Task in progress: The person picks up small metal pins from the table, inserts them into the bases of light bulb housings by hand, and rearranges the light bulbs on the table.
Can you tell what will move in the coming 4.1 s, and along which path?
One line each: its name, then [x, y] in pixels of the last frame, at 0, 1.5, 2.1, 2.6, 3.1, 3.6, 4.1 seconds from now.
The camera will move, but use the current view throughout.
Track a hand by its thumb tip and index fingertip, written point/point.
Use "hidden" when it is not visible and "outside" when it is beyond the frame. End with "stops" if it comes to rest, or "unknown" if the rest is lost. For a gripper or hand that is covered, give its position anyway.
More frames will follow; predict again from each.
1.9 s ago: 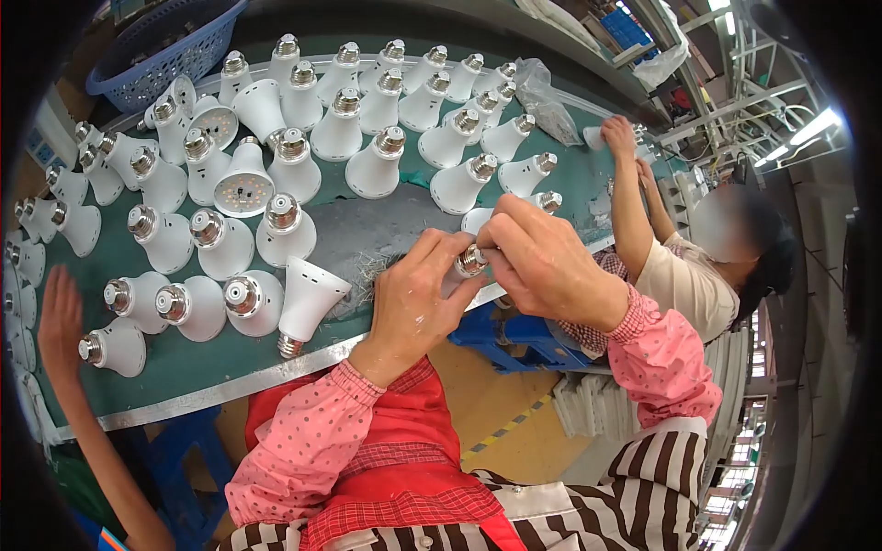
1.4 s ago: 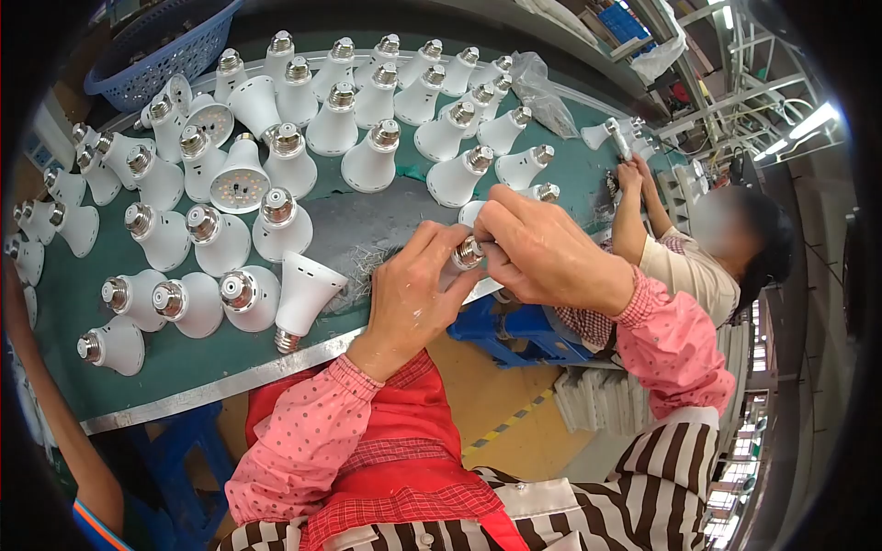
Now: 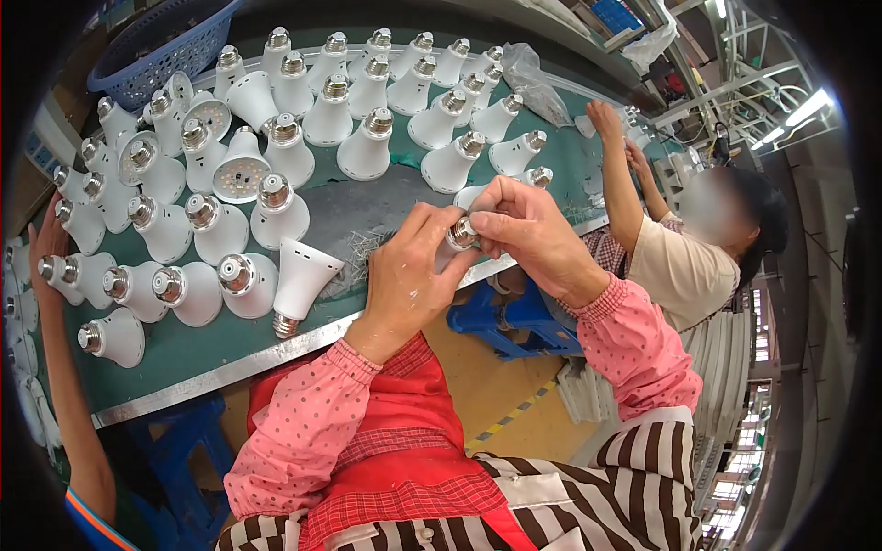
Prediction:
white light bulb: [455, 241] [516, 199] stops
white light bulb: [451, 163] [451, 163] [476, 152] stops
small metal pin: hidden hidden hidden hidden [437, 229] [436, 247] [437, 269]
left hand: [467, 253]/[459, 217] [519, 222]/[509, 180] [453, 299]/[447, 287] [433, 291]/[432, 284] [419, 258]/[421, 230] [425, 259]/[427, 249] [433, 280]/[428, 286]
right hand: [474, 217]/[479, 216] [548, 196]/[546, 186] [460, 182]/[452, 164] [435, 194]/[439, 186] [443, 224]/[446, 237] [448, 254]/[451, 242] [455, 273]/[456, 264]

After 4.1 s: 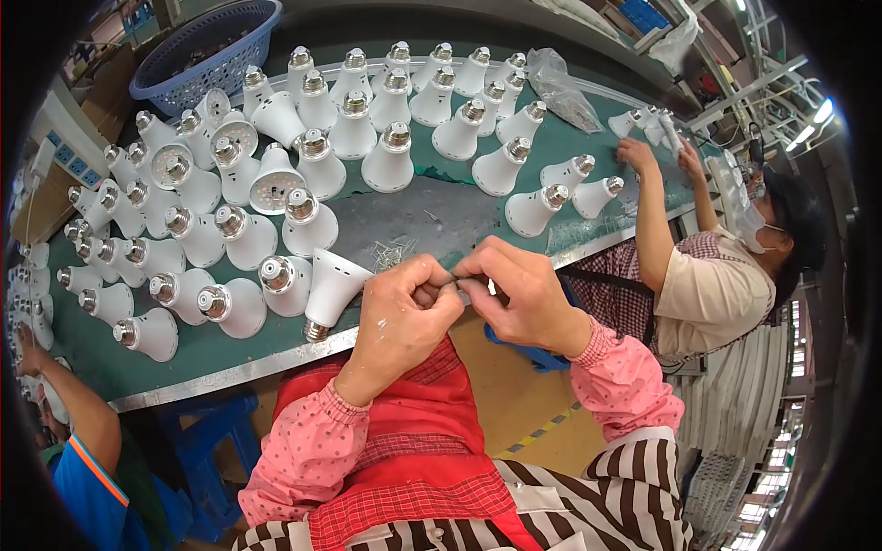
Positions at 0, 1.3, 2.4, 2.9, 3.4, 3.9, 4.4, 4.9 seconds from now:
white light bulb: [332, 289] [332, 289] [332, 289] [332, 289] [332, 289] [334, 291] [483, 246] [484, 247]
small metal pin: [453, 280] hidden [457, 308] [444, 308] [458, 297] [470, 286] [539, 251] hidden
left hand: [450, 290]/[445, 296] [431, 310]/[422, 315] [452, 321]/[457, 322] [441, 322]/[438, 330] [414, 324]/[416, 318] [341, 326]/[317, 294] [497, 259]/[498, 224] [490, 257]/[491, 219]
right hand: [470, 283]/[471, 275] [478, 323]/[477, 319] [467, 311]/[470, 307] [470, 309]/[460, 311] [452, 308]/[452, 306] [476, 293]/[480, 289] [544, 256]/[549, 255] [514, 238]/[521, 226]

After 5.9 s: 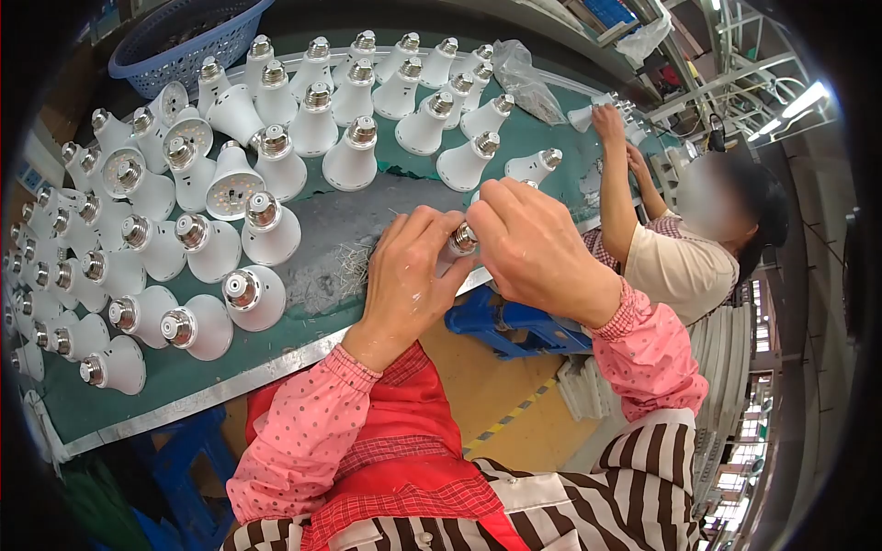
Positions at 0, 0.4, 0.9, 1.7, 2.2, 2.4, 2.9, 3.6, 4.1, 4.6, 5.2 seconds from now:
white light bulb: [456, 245] [459, 243] [458, 242] [459, 243] [459, 244] [458, 245] [458, 242] [465, 233] [545, 195] stops
left hand: [467, 262]/[461, 223] [467, 259]/[463, 220] [467, 257]/[461, 221] [467, 259]/[461, 223] [468, 259]/[464, 222] [469, 258]/[463, 223] [467, 257]/[463, 222] [479, 252]/[469, 217] [465, 292]/[464, 276] [424, 318]/[424, 303] [287, 119]/[291, 34]
right hand: [489, 244]/[492, 227] [483, 231]/[489, 224] [479, 226]/[486, 225] [478, 224]/[485, 220] [478, 226]/[484, 220] [478, 228]/[487, 220] [481, 213]/[483, 218] [487, 215]/[478, 216] [466, 217]/[464, 212] [403, 214]/[404, 205] [466, 174]/[467, 164]

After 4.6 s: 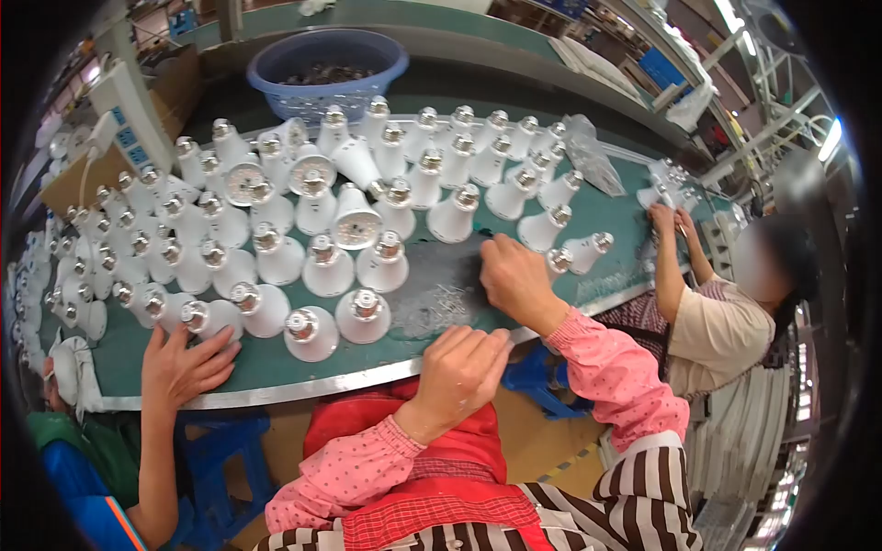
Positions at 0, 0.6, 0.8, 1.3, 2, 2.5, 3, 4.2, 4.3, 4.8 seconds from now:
white light bulb: [452, 216] [452, 216] [452, 216] [524, 191] [552, 231] [552, 231] [577, 228] [588, 231] stops
white light bulb: [356, 164] [356, 164] [356, 164] [356, 164] [356, 164] [356, 164] [356, 164] [461, 146] [452, 142] [459, 143]
white light bulb: hidden hidden hidden hidden hidden [453, 171] [503, 173] [491, 168] stops
left hand: [503, 348]/[506, 335] [420, 179]/[422, 109] [408, 155]/[405, 97] [433, 157]/[438, 123] [515, 191]/[531, 157] [435, 197]/[431, 161] [498, 175]/[493, 156] [445, 148]/[431, 128] [452, 158]/[430, 133] [448, 133]/[452, 123]
right hand: [490, 267]/[492, 260] [541, 238]/[542, 230] [544, 237]/[546, 229] [502, 222]/[504, 188] [566, 195]/[568, 188] [509, 238]/[510, 214] [530, 217]/[529, 201] [551, 154]/[555, 144] [526, 144]/[531, 136] [513, 131]/[519, 119]

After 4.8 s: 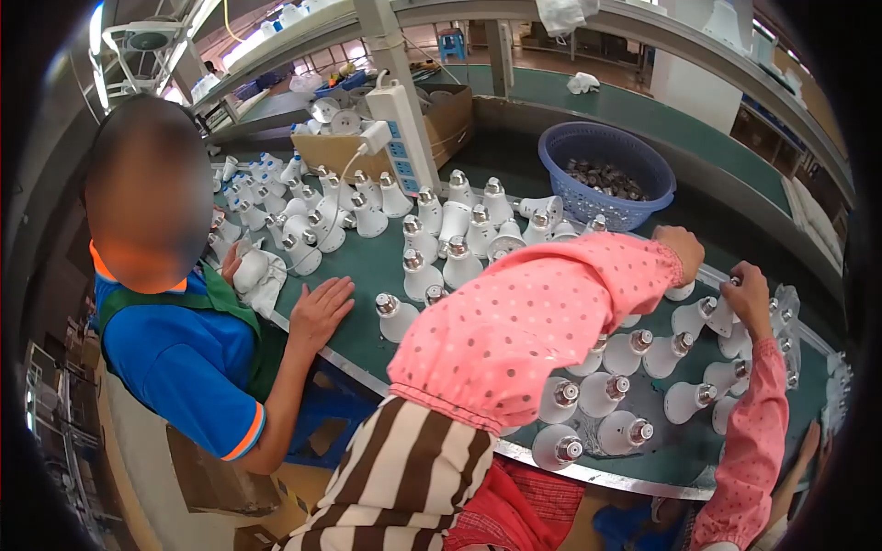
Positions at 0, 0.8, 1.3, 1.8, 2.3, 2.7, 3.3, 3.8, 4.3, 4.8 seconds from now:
white light bulb: [623, 433] [623, 433] [703, 454] [732, 439] [729, 443] [729, 443] hidden hidden hidden hidden
white light bulb: [557, 448] [557, 448] [592, 463] [713, 461] [705, 448] stops
small metal pin: hidden hidden hidden hidden hidden hidden [641, 450] [631, 455] [626, 468] [625, 475]
left hand: [673, 272]/[680, 262] [618, 412]/[659, 364] [582, 473]/[597, 440] [698, 473]/[716, 436] [615, 488]/[627, 485] [618, 456]/[636, 445] [631, 455]/[632, 453] [621, 461]/[618, 461] [616, 468]/[612, 471] [620, 473]/[615, 477]
right hand: [726, 287]/[735, 277] [641, 456]/[668, 410] [698, 456]/[722, 442] [724, 448]/[747, 435] [658, 445]/[662, 436] [649, 437]/[658, 429] [644, 461]/[654, 454] [639, 466]/[644, 461] [635, 477]/[643, 470] [634, 481]/[641, 479]

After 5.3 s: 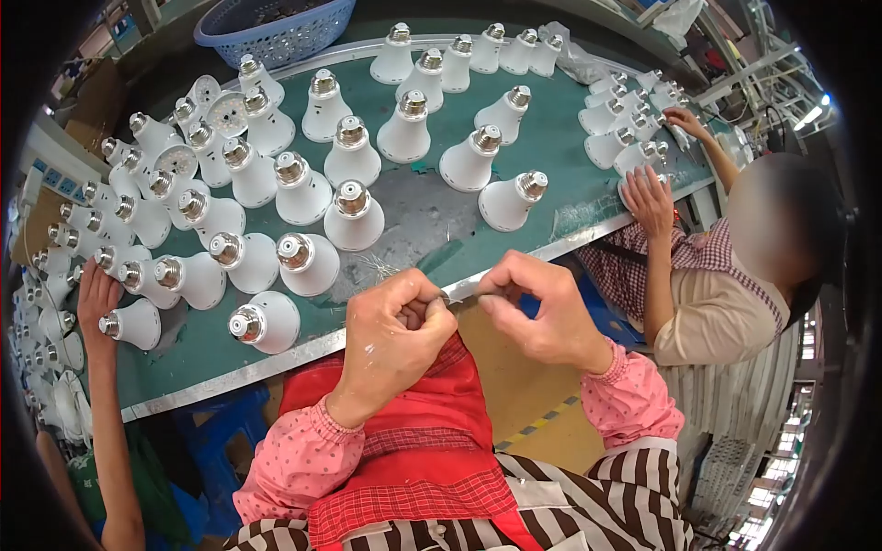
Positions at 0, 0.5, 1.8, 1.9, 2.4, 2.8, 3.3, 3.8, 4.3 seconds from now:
small metal pin: [445, 302] [452, 310] [484, 268] [484, 271] [491, 273] [561, 181] hidden hidden hidden
left hand: [434, 305]/[434, 312] [439, 318]/[438, 322] [479, 278]/[484, 285] [480, 280]/[482, 287] [490, 282]/[491, 290] [519, 223]/[505, 182] [521, 210]/[517, 170] stops
right hand: [488, 303]/[489, 294] [473, 305]/[474, 299] [495, 276]/[498, 266] [494, 277]/[498, 270] [508, 279]/[512, 272] [565, 190]/[570, 181] [551, 184]/[557, 174] stops

